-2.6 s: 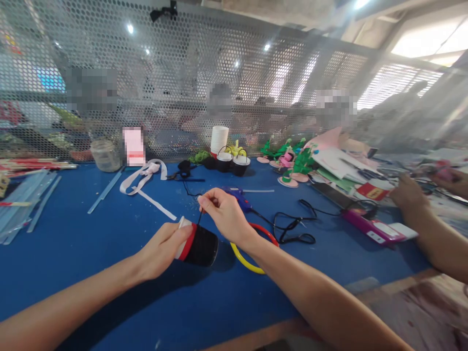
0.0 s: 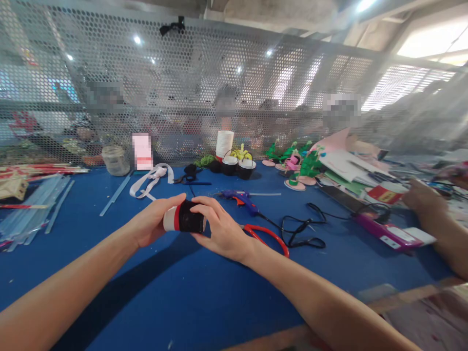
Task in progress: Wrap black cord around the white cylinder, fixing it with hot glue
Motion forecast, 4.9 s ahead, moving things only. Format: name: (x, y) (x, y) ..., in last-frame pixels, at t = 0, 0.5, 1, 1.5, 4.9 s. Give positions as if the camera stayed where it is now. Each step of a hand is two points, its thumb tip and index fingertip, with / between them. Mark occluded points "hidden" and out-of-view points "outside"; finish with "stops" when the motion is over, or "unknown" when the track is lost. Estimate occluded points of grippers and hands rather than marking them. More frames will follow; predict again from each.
white and red cup wrapped in black cord: (185, 217) (190, 220) (189, 222) (192, 228) (185, 230)
blue hot glue gun: (242, 199) (242, 199) (242, 199) (238, 194) (219, 235)
left hand: (187, 196)/(189, 208) (188, 205)/(188, 217) (187, 208)/(189, 221) (188, 213)/(187, 224) (185, 217)/(186, 226)
right hand: (195, 231)/(189, 212) (192, 224)/(195, 205) (203, 207)/(206, 195) (243, 203)/(244, 199) (224, 238)/(225, 244)

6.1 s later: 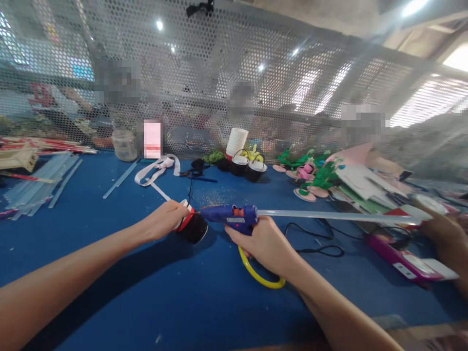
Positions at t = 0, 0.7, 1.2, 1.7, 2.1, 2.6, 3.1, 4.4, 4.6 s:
white and red cup wrapped in black cord: (192, 225) (188, 221) (189, 221) (190, 221) (194, 220) (198, 222) (207, 233) (213, 238) (214, 237)
blue hot glue gun: (234, 215) (225, 232) (218, 240) (233, 213) (250, 183) (262, 205) stops
black cord: (190, 190) (190, 190) (190, 190) (190, 190) (190, 190) (190, 190) (208, 204) (216, 207) (214, 204)
right hand: (227, 227)/(240, 238) (227, 238)/(227, 244) (223, 244)/(225, 252) (226, 225)/(235, 235) (245, 188)/(249, 199) (240, 185)/(249, 195) (208, 193)/(206, 199) (218, 188)/(217, 199) (214, 191)/(214, 202)

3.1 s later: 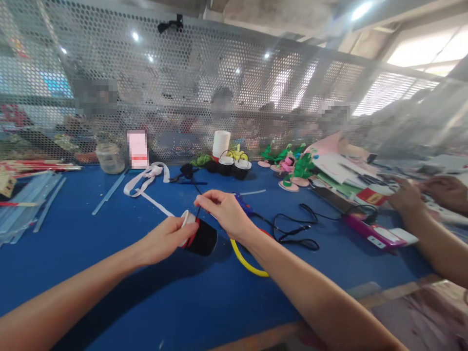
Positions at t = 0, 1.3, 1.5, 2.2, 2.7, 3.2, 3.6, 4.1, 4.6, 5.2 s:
white and red cup wrapped in black cord: (200, 236) (205, 240) (206, 239) (184, 212) (188, 202) (189, 210) (182, 224) (188, 224) (187, 224) (183, 230)
blue hot glue gun: (243, 204) (243, 204) (243, 204) (243, 204) (243, 204) (243, 204) (243, 204) (243, 204) (232, 200) (227, 197)
black cord: (198, 208) (206, 209) (203, 207) (193, 191) (181, 197) stops
left hand: (200, 225)/(193, 242) (201, 230)/(202, 243) (201, 232)/(198, 246) (177, 202)/(181, 204) (190, 219)/(191, 204) (190, 213)/(192, 209) (188, 202)/(186, 214) (188, 209)/(184, 223) (191, 211)/(190, 221) (188, 213)/(181, 223)
right hand: (197, 197)/(196, 203) (206, 192)/(207, 202) (203, 195)/(204, 205) (204, 191)/(197, 209) (198, 196)/(194, 193) (196, 222)/(199, 198) (194, 238)/(190, 219) (192, 238)/(192, 212) (241, 206)/(239, 205) (222, 210)/(224, 215)

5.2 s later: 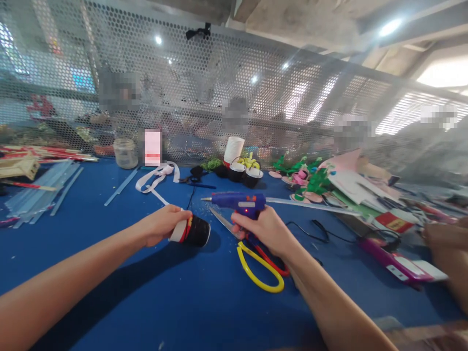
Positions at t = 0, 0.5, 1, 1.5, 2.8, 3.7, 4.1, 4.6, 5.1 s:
blue hot glue gun: (241, 203) (232, 234) (223, 244) (222, 248) (228, 241) (228, 243) (232, 235) stops
right hand: (233, 215)/(234, 220) (223, 244)/(231, 249) (221, 249)/(227, 258) (225, 251)/(228, 261) (229, 250)/(230, 258) (231, 251)/(235, 263) (229, 244)/(236, 255) stops

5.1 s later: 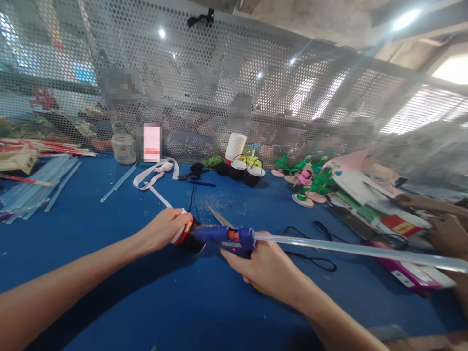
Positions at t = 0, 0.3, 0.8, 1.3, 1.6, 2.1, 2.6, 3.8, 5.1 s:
blue hot glue gun: (232, 236) (232, 237) (234, 237) (237, 226) (237, 228) (232, 239) (227, 249) (236, 229) (234, 202)
right hand: (228, 245)/(232, 257) (228, 248)/(235, 259) (228, 247)/(236, 260) (229, 240)/(243, 256) (228, 241)/(241, 256) (230, 249)/(233, 259) (230, 254)/(235, 264) (228, 241)/(242, 255) (227, 193)/(234, 206)

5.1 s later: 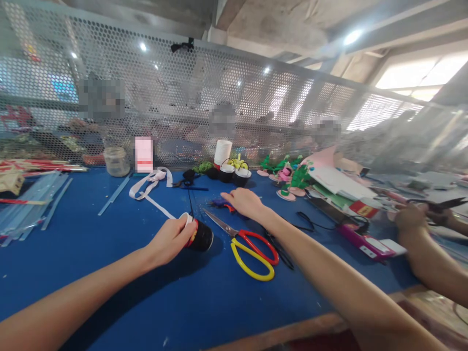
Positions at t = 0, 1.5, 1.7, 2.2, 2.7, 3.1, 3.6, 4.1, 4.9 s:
white and red cup wrapped in black cord: (197, 234) (198, 242) (204, 244) (207, 245) (208, 243) (197, 229) (192, 219) stops
blue hot glue gun: (227, 203) hidden hidden (244, 209) stops
black cord: (190, 201) (211, 214) (210, 214) (208, 215) (205, 214) (205, 204) (199, 195) stops
left hand: (198, 220)/(186, 236) (199, 220)/(194, 235) (204, 224)/(197, 239) (205, 227)/(197, 244) (203, 228)/(195, 245) (192, 209)/(192, 220) (183, 205)/(187, 209) stops
right hand: (220, 195)/(227, 207) (213, 197)/(215, 207) (212, 196)/(214, 205) (206, 201)/(209, 211) (200, 211)/(205, 221) (205, 203)/(204, 220) (194, 232)/(194, 201) (195, 231)/(196, 204) (194, 231)/(195, 206)

